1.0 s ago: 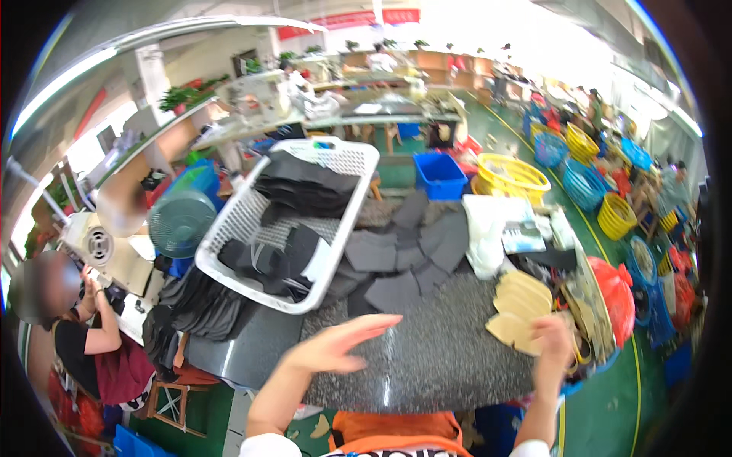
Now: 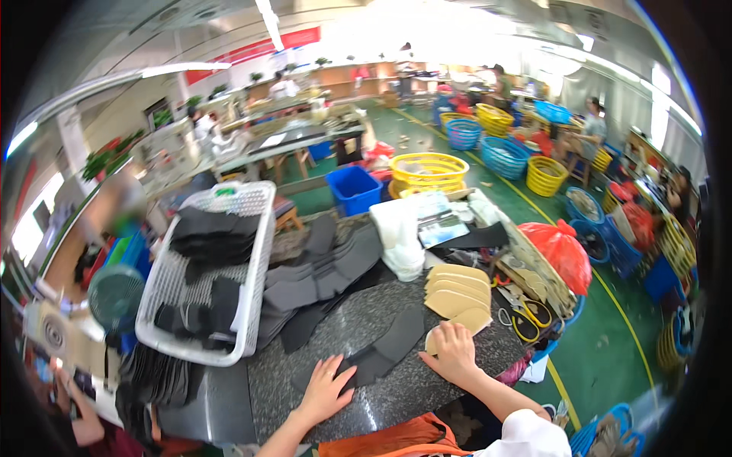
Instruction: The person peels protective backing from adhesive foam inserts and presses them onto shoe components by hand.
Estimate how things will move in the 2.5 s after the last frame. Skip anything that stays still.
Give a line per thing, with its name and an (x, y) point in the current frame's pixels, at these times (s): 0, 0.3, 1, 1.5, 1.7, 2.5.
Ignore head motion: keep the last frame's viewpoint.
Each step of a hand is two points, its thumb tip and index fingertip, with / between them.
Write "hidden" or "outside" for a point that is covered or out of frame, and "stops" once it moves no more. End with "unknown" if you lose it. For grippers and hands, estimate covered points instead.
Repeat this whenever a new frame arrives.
dark grey shoe component: (368, 361) (362, 368) (348, 374) stops
white adhesive foam insert: (451, 332) (463, 331) (476, 316) (399, 372) (364, 408) (366, 381)
left hand: (352, 393)/(355, 370) (343, 401)/(347, 376) (451, 384)/(439, 345) (394, 410)/(382, 406) (343, 398)/(360, 397) (346, 390)/(338, 376)
right hand: (423, 354)/(437, 332) (449, 352)/(448, 348) (482, 349)/(481, 343) (396, 414)/(392, 411) (414, 407)/(419, 408) (382, 370)/(399, 364)

